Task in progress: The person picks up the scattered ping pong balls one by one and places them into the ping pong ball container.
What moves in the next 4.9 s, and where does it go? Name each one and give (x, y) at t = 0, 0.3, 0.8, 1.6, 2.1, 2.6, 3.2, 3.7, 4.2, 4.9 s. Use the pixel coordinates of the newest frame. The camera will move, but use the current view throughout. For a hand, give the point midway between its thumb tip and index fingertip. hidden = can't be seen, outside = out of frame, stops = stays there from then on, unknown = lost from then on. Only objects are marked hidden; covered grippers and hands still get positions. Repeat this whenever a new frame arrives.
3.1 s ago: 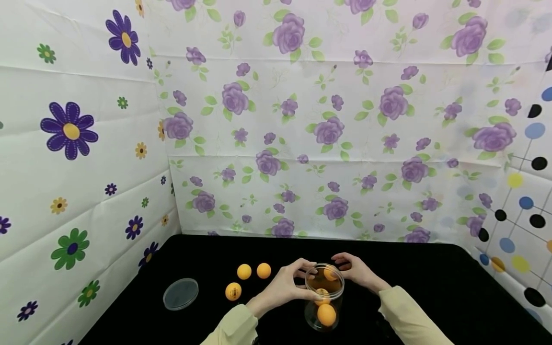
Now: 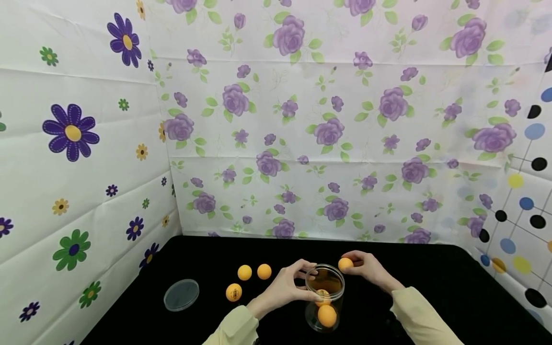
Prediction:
orange ping pong ball: (345, 265) (344, 261) (346, 256) (338, 249) (332, 249) (329, 252) (327, 257) (315, 299) stops
right hand: (338, 260) (337, 256) (338, 252) (331, 245) (327, 245) (324, 247) (322, 253) (322, 255) (322, 251) (325, 256)

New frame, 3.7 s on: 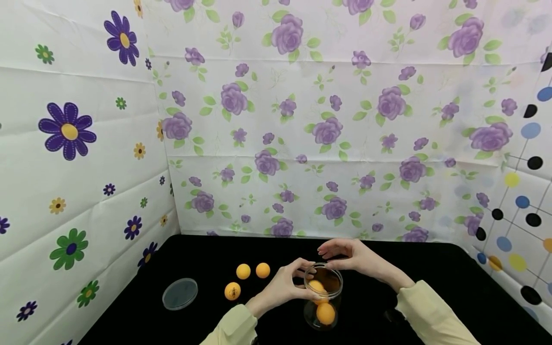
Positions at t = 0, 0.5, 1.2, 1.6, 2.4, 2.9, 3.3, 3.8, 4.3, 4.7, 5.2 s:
left hand: (312, 275) (312, 275) (312, 275) (312, 275) (312, 275) (312, 275) (312, 275) (312, 275) (306, 272) (295, 262) (287, 264)
right hand: (320, 254) (321, 250) (323, 255) (324, 261) (323, 270) (320, 272) stops

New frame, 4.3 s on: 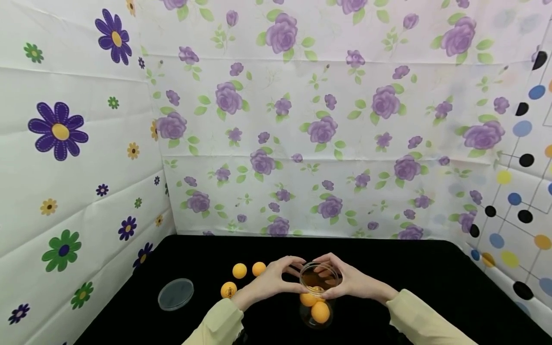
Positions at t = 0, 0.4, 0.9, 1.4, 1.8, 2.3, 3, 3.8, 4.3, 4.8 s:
left hand: (302, 271) (291, 261) (282, 263) (277, 266) (272, 269) (266, 271) (244, 270) (239, 271) (238, 275) (237, 280)

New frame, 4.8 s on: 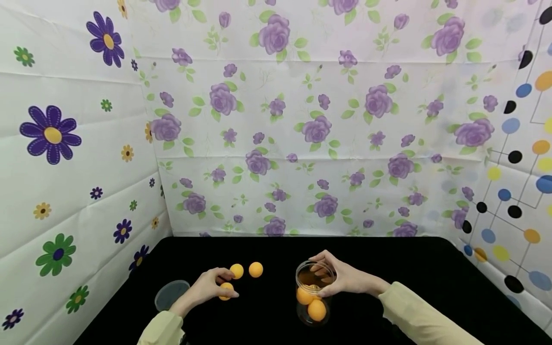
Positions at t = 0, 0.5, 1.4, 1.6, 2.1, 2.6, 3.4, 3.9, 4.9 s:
orange ping pong ball with black logo: (225, 291) (226, 290) (226, 292) (227, 291) (231, 283) (235, 279) (243, 272) (254, 267) (276, 259)
left hand: (233, 281) (233, 284) (231, 290) (232, 289) (235, 280) (238, 275) (247, 269) (257, 264) (279, 255)

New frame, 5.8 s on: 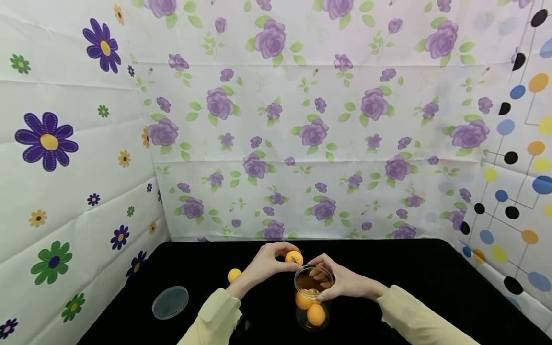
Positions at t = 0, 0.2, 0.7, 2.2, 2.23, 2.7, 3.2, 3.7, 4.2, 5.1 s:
orange ping pong ball with black logo: (294, 260) (299, 259) (308, 263) (321, 296) stops
left hand: (296, 257) (301, 257) (310, 261) (310, 261) (310, 261) (299, 254) (283, 249) (264, 247) (248, 247) (234, 251)

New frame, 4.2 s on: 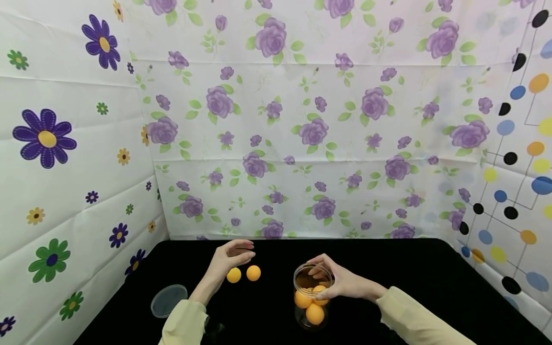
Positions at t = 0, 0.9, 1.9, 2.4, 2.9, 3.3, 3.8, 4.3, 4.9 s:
left hand: (248, 246) (233, 250) (228, 257) (229, 261) (230, 263) (231, 265) (232, 266) (235, 268) (236, 269)

